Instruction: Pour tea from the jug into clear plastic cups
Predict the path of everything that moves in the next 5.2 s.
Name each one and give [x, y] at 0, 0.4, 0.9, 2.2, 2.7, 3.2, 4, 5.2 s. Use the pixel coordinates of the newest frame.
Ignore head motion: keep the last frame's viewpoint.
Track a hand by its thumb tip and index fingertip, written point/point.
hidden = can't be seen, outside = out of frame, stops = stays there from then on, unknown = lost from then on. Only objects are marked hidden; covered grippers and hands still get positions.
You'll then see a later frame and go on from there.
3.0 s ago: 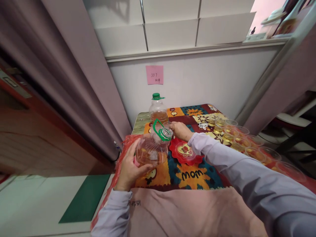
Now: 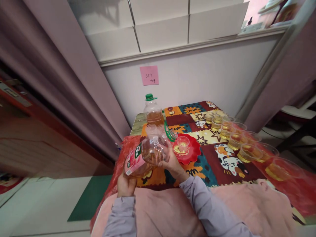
clear tea jug with pink label and green handle: [147, 153] [145, 154] [141, 158] [144, 154] stops
left hand: [128, 163]/[132, 157] [122, 161]/[127, 154] [121, 162]/[128, 156] [126, 164]/[127, 155] stops
right hand: [158, 165]/[163, 138] [160, 160]/[161, 138] [159, 156]/[161, 140] [163, 152]/[166, 140] [163, 152]/[167, 140] [165, 150]/[166, 141] stops

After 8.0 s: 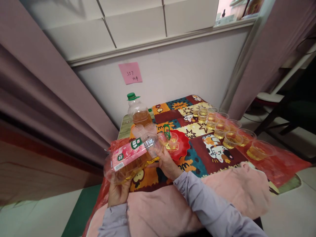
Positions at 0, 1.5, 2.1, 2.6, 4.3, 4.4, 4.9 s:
clear tea jug with pink label and green handle: [134, 157] [135, 157] [134, 157] [134, 157] [133, 156] [130, 157] [127, 158]
left hand: [115, 169]/[114, 159] [115, 170]/[115, 160] [113, 169]/[115, 160] [113, 168]/[116, 160] [125, 175]/[113, 152] [130, 176]/[116, 147] [129, 172]/[112, 149]
right hand: [154, 149]/[155, 141] [154, 149]/[156, 140] [154, 149]/[156, 139] [154, 149]/[155, 140] [127, 173]/[140, 142] [125, 179]/[136, 141] [168, 144]/[168, 132]

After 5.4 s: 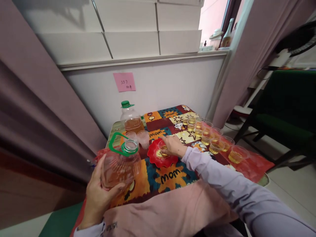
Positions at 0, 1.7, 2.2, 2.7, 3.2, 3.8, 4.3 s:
clear tea jug with pink label and green handle: hidden [121, 164] [121, 164] [120, 164] [123, 168] [124, 171] [125, 170]
clear plastic cup: [163, 147] [229, 155] [228, 154] [228, 156] stops
right hand: [162, 151]/[162, 141] [223, 156]/[228, 146] [224, 155]/[230, 149] [224, 156]/[229, 153] [182, 144]/[180, 139] [132, 144]/[130, 144] unknown

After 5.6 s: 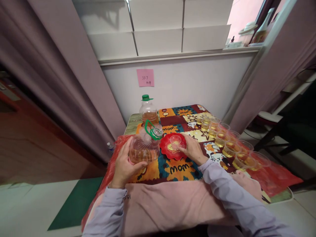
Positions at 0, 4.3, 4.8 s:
clear tea jug with pink label and green handle: [145, 147] [140, 154] [141, 152]
left hand: [147, 160]/[131, 138] [119, 161]/[122, 153] unknown
right hand: [177, 146]/[180, 134] [161, 147]/[160, 140] [162, 146]/[160, 141]

